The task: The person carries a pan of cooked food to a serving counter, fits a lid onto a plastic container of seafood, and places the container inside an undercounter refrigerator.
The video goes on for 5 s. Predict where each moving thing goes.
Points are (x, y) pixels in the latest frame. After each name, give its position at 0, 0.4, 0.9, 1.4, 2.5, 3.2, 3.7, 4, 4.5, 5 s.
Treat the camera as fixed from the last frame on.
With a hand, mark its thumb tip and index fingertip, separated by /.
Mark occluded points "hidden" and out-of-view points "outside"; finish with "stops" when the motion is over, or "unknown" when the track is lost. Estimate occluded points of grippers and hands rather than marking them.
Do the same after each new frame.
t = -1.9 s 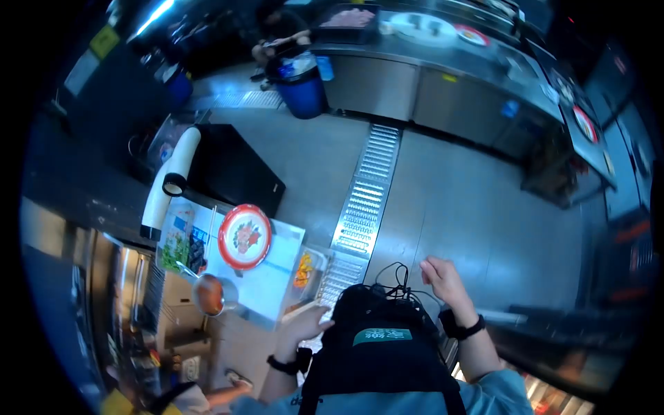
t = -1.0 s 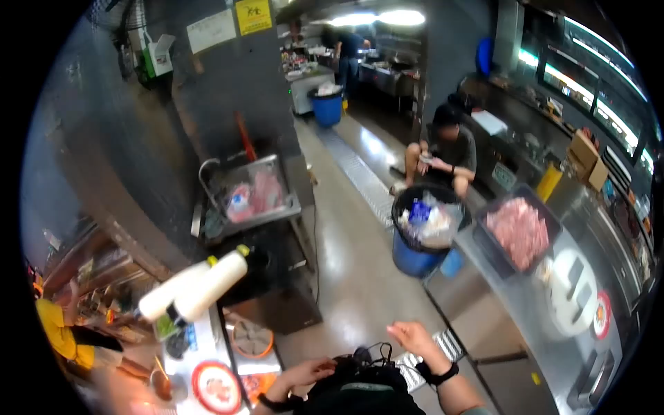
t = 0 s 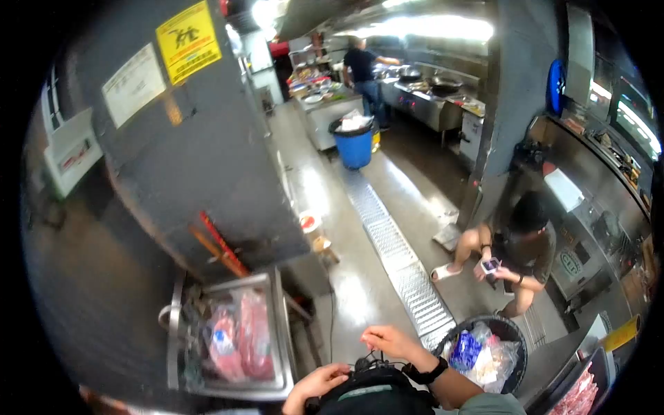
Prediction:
left hand: (346, 380)/(348, 371) (363, 240)/(365, 240) (351, 163)/(350, 165) (343, 126)/(342, 127) (305, 118)/(303, 119) (295, 97)/(295, 98) (291, 90)/(291, 91) (290, 93)/(290, 94) (276, 97)/(275, 98) (279, 88)/(280, 89)
right hand: (365, 339)/(362, 344) (406, 232)/(404, 240) (378, 137)/(380, 141) (375, 120)/(375, 124) (319, 104)/(320, 106) (297, 93)/(298, 96) (292, 88)/(291, 90) (294, 87)/(293, 89) (288, 87)/(287, 88) (286, 86)/(285, 87)

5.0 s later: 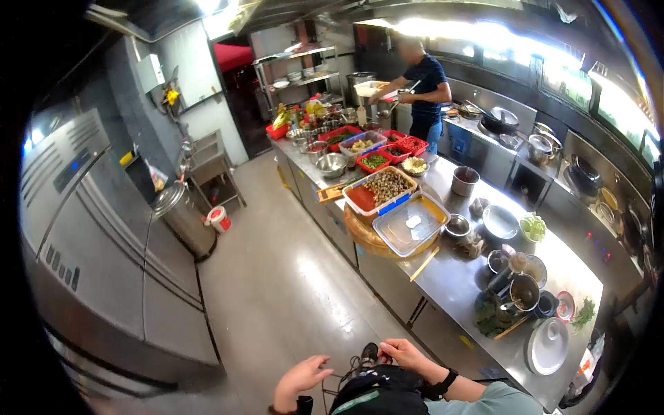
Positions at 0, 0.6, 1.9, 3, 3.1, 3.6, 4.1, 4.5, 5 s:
left hand: (333, 371)/(329, 359) (278, 269)/(278, 268) (283, 221)/(289, 219) stops
right hand: (380, 345)/(379, 356) (320, 239)/(320, 247) (302, 218)/(299, 223) stops

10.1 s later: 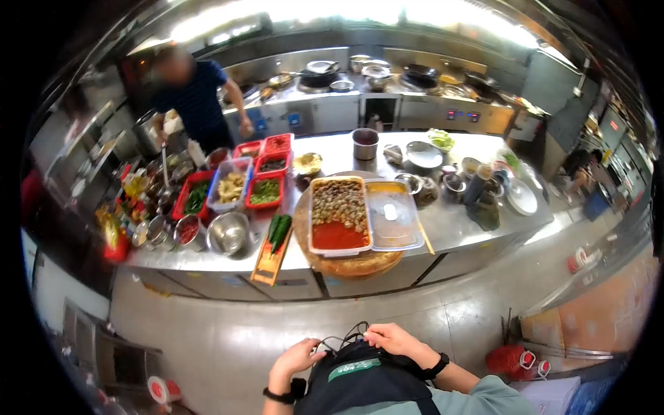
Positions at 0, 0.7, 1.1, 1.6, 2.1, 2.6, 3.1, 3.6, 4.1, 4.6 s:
left hand: (325, 355)/(319, 344) (324, 353)/(321, 342) (325, 352)/(322, 341) (326, 352)/(322, 339) (327, 352)/(323, 340) (328, 354)/(324, 344) (330, 353)/(324, 343) (340, 350)/(334, 341) (389, 331)/(380, 324) (455, 296)/(445, 290)
right hand: (366, 334)/(367, 340) (367, 333)/(366, 340) (368, 332)/(367, 339) (368, 331)/(368, 338) (370, 333)/(370, 339) (369, 335)/(369, 342) (369, 336)/(370, 341) (384, 333)/(384, 339) (445, 315)/(441, 322) (499, 282)/(494, 289)

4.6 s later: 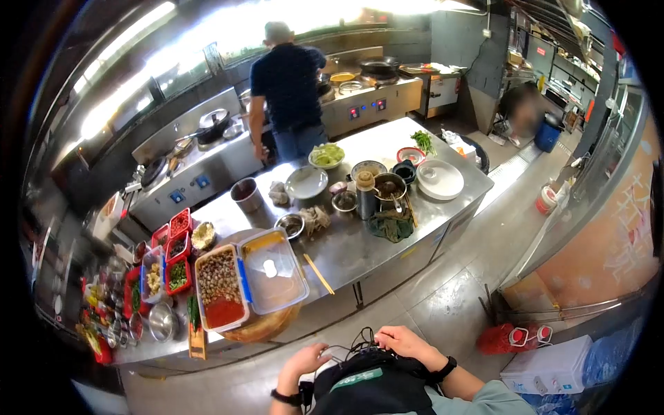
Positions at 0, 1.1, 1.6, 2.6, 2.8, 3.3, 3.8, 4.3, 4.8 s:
left hand: (332, 357)/(327, 348) (293, 342)/(281, 330) (256, 347)/(245, 333) (259, 354)/(250, 336) stops
right hand: (377, 337)/(377, 342) (355, 320)/(357, 327) (293, 339)/(296, 344) (268, 351)/(274, 355) stops

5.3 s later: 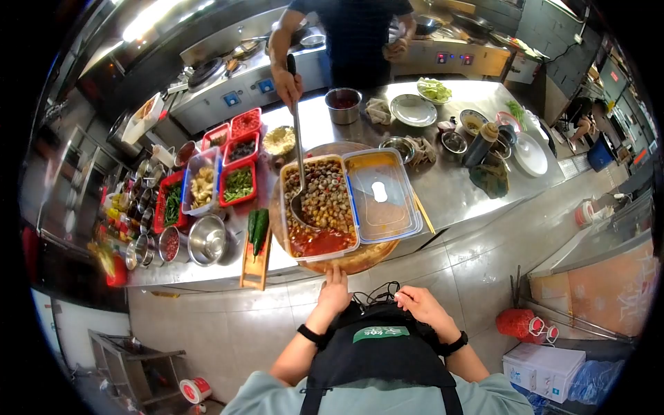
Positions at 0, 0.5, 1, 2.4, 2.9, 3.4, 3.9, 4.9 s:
clear plastic lid with a label: (381, 195) (381, 195) (381, 195) (380, 192) (340, 187) (315, 203) stops

